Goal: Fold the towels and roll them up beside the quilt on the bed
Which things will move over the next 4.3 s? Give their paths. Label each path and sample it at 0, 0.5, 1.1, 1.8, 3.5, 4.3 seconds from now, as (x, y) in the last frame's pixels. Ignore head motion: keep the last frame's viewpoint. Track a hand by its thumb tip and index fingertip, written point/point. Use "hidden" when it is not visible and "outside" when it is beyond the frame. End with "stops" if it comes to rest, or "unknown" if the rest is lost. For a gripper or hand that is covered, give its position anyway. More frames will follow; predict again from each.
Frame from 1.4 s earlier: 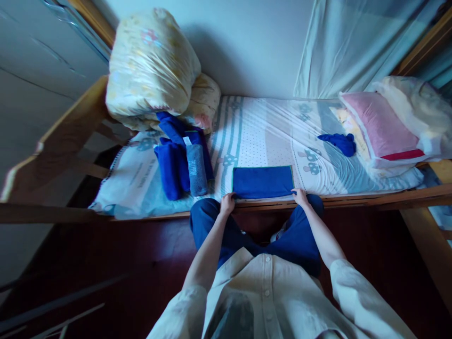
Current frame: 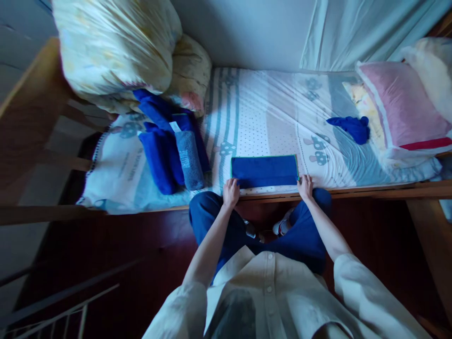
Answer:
right hand: (298, 180)/(297, 177) (292, 183)/(287, 176) (293, 186)/(289, 185) (293, 179)/(293, 175) unknown

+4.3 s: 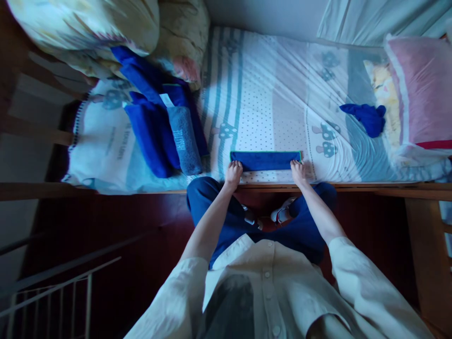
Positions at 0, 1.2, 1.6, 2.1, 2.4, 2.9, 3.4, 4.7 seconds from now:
blue towel with green trim: (266, 161) (265, 168) (264, 167) (265, 167) (267, 165) (268, 150) (250, 143) (214, 127)
left hand: (238, 168)/(241, 162) (232, 165)/(231, 163) (232, 163)/(230, 162) (234, 169)/(230, 166) (235, 163)/(231, 164) (246, 148)/(247, 141) (224, 145)/(212, 123) (216, 146)/(210, 143)
right hand: (293, 167)/(288, 161) (291, 163)/(299, 167) (290, 163)/(301, 166) (295, 165)/(300, 165) (298, 174)/(302, 167) (264, 161)/(270, 138) (213, 135)/(221, 126) (158, 112)/(173, 106)

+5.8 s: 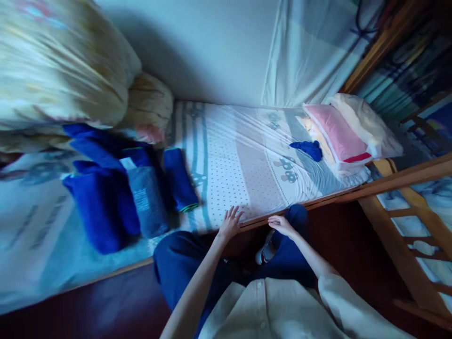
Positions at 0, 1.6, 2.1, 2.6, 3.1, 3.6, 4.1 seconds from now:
thin royal blue towel: (309, 149) (291, 148) (261, 187) (287, 205) (291, 240) (293, 269) (288, 269)
left hand: (239, 220)/(242, 212) (255, 205)/(255, 204) unknown
right hand: (266, 223)/(266, 219) (278, 182)/(276, 185) (278, 237)/(278, 237) (295, 251)/(291, 260) (287, 283)/(282, 294) (280, 255)/(274, 259) (280, 250)/(272, 251)

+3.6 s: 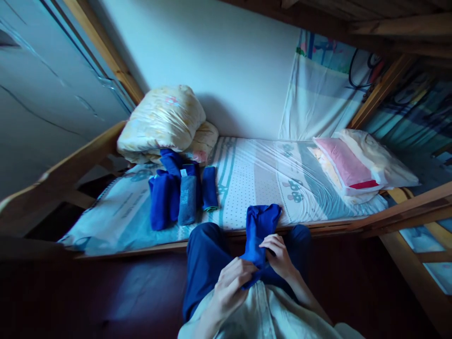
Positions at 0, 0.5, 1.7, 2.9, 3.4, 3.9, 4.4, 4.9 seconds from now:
thin royal blue towel: (259, 235) (255, 233) (256, 266) (189, 289) (205, 238) (259, 232) (266, 256) (270, 225)
left hand: (249, 273)/(254, 281) (239, 257)/(238, 262) (253, 270)/(263, 272) unknown
right hand: (264, 246)/(258, 249) (265, 243)/(258, 242) (247, 291)/(255, 284) (261, 253)/(257, 256) (320, 212)/(316, 210) (348, 222)/(342, 221) (364, 246)/(361, 243) (336, 195)/(332, 194)

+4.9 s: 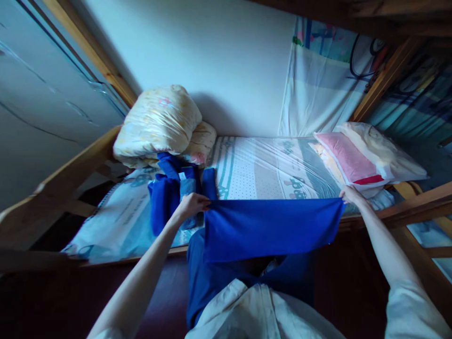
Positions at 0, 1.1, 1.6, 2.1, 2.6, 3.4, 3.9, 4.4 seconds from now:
thin royal blue towel: (272, 228) (269, 185) (270, 189) (266, 189) (271, 180) stops
left hand: (208, 202)/(210, 204) (223, 214)/(226, 217) (220, 220)/(222, 224) (243, 214)/(240, 206) stops
right hand: (339, 193)/(335, 192) (314, 208)/(309, 205) (316, 213)/(312, 212) (315, 216)/(310, 216) unknown

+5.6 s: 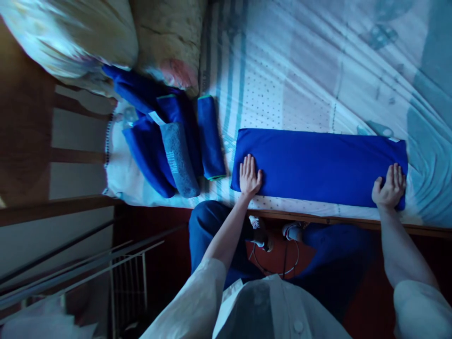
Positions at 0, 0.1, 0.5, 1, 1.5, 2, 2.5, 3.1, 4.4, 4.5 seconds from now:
left hand: (260, 170)/(253, 156) (249, 171)/(242, 158) (264, 178)/(255, 163) (299, 162)/(300, 147) (258, 139)/(251, 126) (273, 177)/(274, 162) stops
right hand: (376, 179)/(388, 165) (376, 179)/(388, 165) (376, 179)/(388, 165) (377, 180)/(388, 165) (377, 178)/(388, 165) (380, 179)/(389, 164) (360, 165)/(368, 153) (321, 154)/(324, 140) (365, 163)/(373, 156) (339, 183)/(340, 177)

